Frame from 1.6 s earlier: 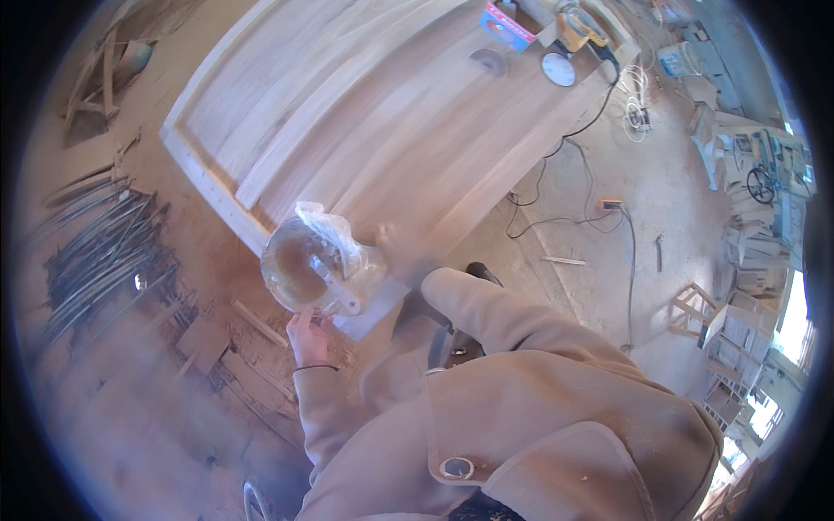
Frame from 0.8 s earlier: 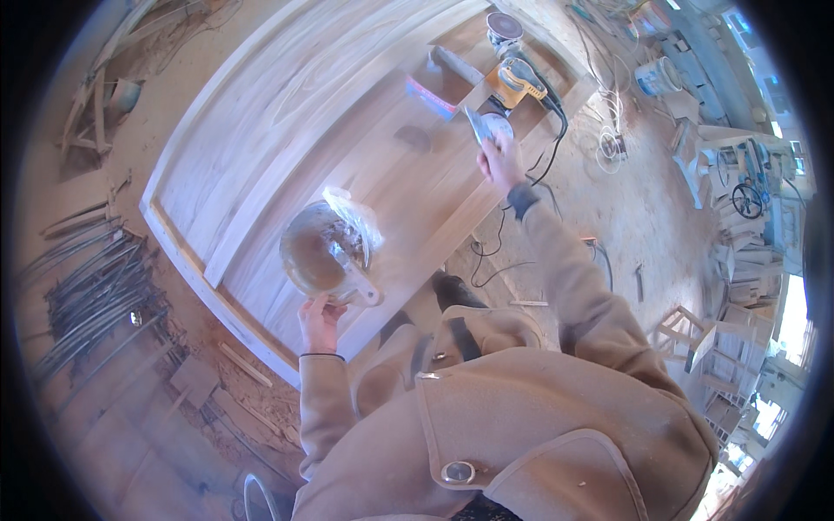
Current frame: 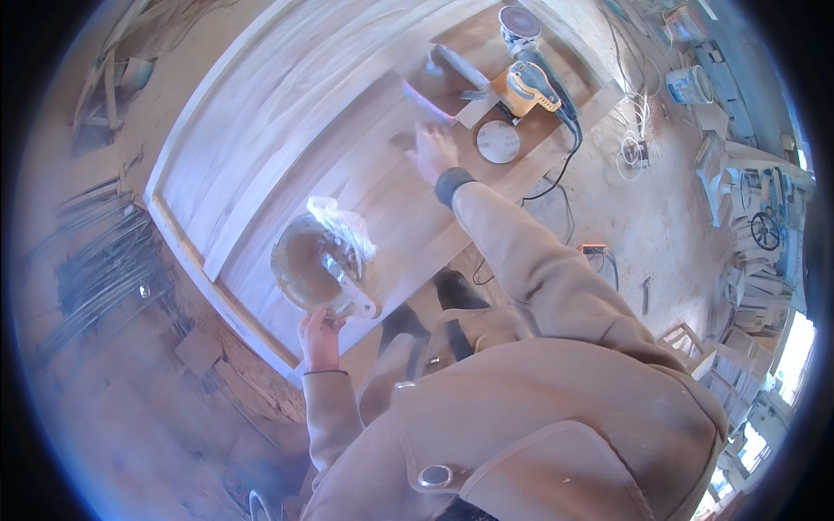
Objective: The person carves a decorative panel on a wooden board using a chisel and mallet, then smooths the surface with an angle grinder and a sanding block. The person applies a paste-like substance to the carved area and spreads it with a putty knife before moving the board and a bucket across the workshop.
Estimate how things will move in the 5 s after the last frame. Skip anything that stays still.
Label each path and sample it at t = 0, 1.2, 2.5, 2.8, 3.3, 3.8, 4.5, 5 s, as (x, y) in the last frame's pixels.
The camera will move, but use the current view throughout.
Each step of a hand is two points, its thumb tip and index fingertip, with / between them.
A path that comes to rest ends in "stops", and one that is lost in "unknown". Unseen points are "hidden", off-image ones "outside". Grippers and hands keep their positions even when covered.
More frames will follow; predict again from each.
round bowl of brown paste: (318, 262) (348, 240) (372, 218) (458, 258) (558, 344) (603, 370) (609, 410) (632, 425)
clear plastic bag: (344, 229) (387, 223) (427, 216) (493, 292) (556, 390) (585, 454) (617, 424) (668, 420)
wooden-handled putty knife: (351, 287) (380, 264) (414, 298) (471, 355) (546, 436) (595, 441) (606, 453) (648, 447)
left hand: (321, 308)/(322, 302) (344, 286)/(349, 278) (354, 270)/(360, 269) (414, 282)/(421, 284) (522, 334)/(524, 340) (581, 365)/(577, 367) (605, 401)/(600, 403) (637, 413)/(633, 414)
right hand: (413, 147)/(420, 133) (496, 138)/(508, 123) (449, 258)/(446, 230) (519, 326)/(511, 321) (582, 443)/(582, 434) (595, 491)/(599, 484) (631, 457)/(631, 451) (670, 451)/(674, 447)

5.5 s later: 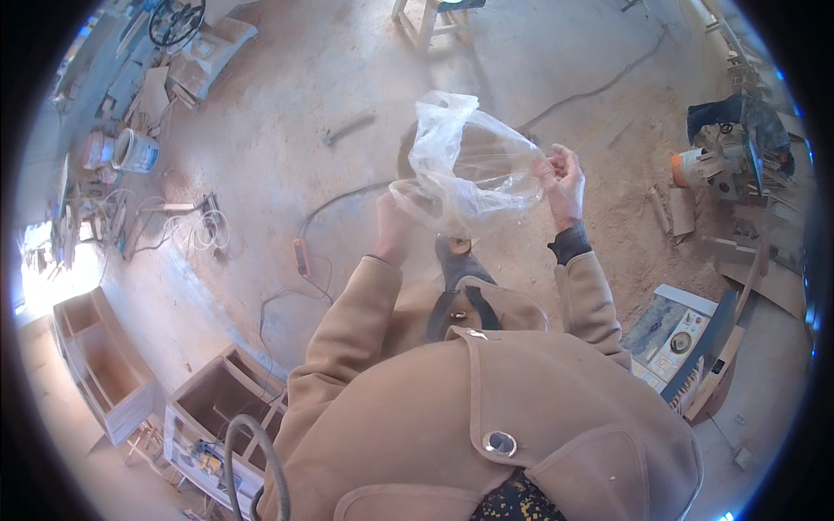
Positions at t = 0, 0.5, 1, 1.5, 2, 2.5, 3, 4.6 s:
round bowl of brown paste: (443, 176) (459, 67) (361, 5) outside outside outside outside outside
clear plastic bag: (467, 164) (500, 35) outside outside outside outside outside outside
wooden-handled putty knife: (459, 234) (484, 136) (378, 47) (410, 20) outside outside outside outside
left hand: (419, 192)/(424, 191) (433, 111)/(440, 114) (341, 48)/(345, 50) (383, 8)/(384, 14) outside outside outside outside
right hand: (539, 161)/(551, 149) (513, 59)/(520, 52) (499, 3)/(495, 6) outside outside outside outside outside

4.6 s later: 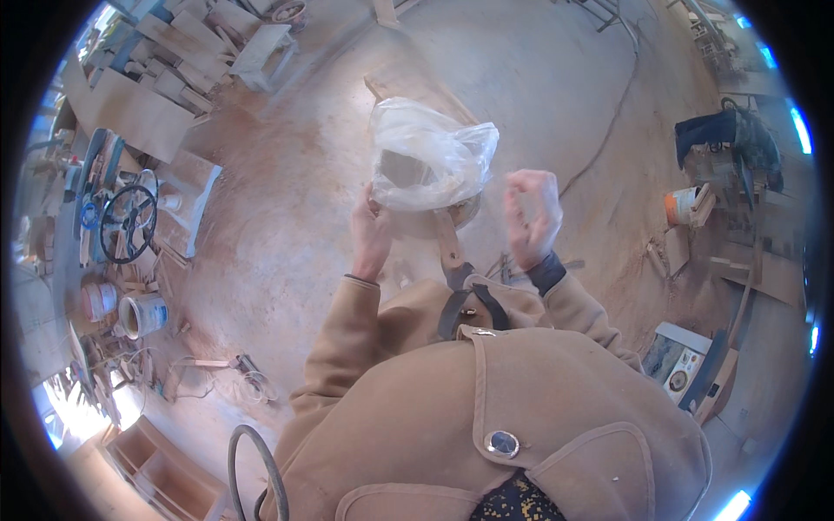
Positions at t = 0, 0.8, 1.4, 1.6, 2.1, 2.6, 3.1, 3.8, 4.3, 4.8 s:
round bowl of brown paste: (424, 182) (465, 131) (456, 118) (448, 112) (432, 103) (418, 116) (449, 90) hidden hidden hidden
clear plastic bag: (431, 154) (479, 124) (462, 121) (455, 117) (434, 99) (424, 114) (454, 91) hidden hidden hidden
wooden-handled putty knife: (447, 236) (474, 197) (456, 179) (448, 172) hidden hidden hidden hidden hidden hidden
left hand: (386, 203)/(381, 178) (420, 165)/(416, 154) (421, 150)/(418, 143) (420, 146)/(419, 141) (417, 129)/(408, 125) (396, 142)/(392, 142) (509, 102)/(495, 112) (582, 29)/(581, 31) (622, 30)/(616, 33) (627, 20)/(624, 23)
right hand: (508, 194)/(512, 170) (521, 135)/(515, 137) (492, 144)/(489, 149) (463, 158)/(462, 162) (508, 206)/(509, 209) (569, 249)/(570, 253) (612, 211)/(611, 219) (660, 170)/(662, 176) (674, 118)/(674, 120) (686, 97)/(686, 100)

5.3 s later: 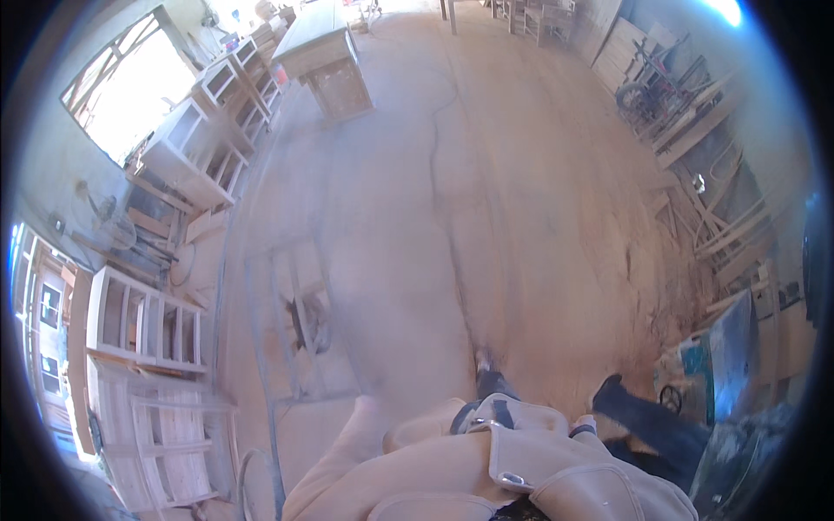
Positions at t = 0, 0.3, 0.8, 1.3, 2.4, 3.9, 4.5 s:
left hand: (376, 406)/(372, 408) (376, 354)/(380, 359) (357, 231)/(361, 233) (379, 152)/(380, 155) (393, 65)/(392, 68) (388, 30)/(387, 29) (380, 17)/(380, 17)
right hand: (574, 421)/(578, 420) (554, 287)/(555, 286) (528, 217)/(531, 219) (518, 153)/(522, 156) (480, 60)/(485, 62) (439, 15)/(441, 15) (433, 9)/(437, 10)

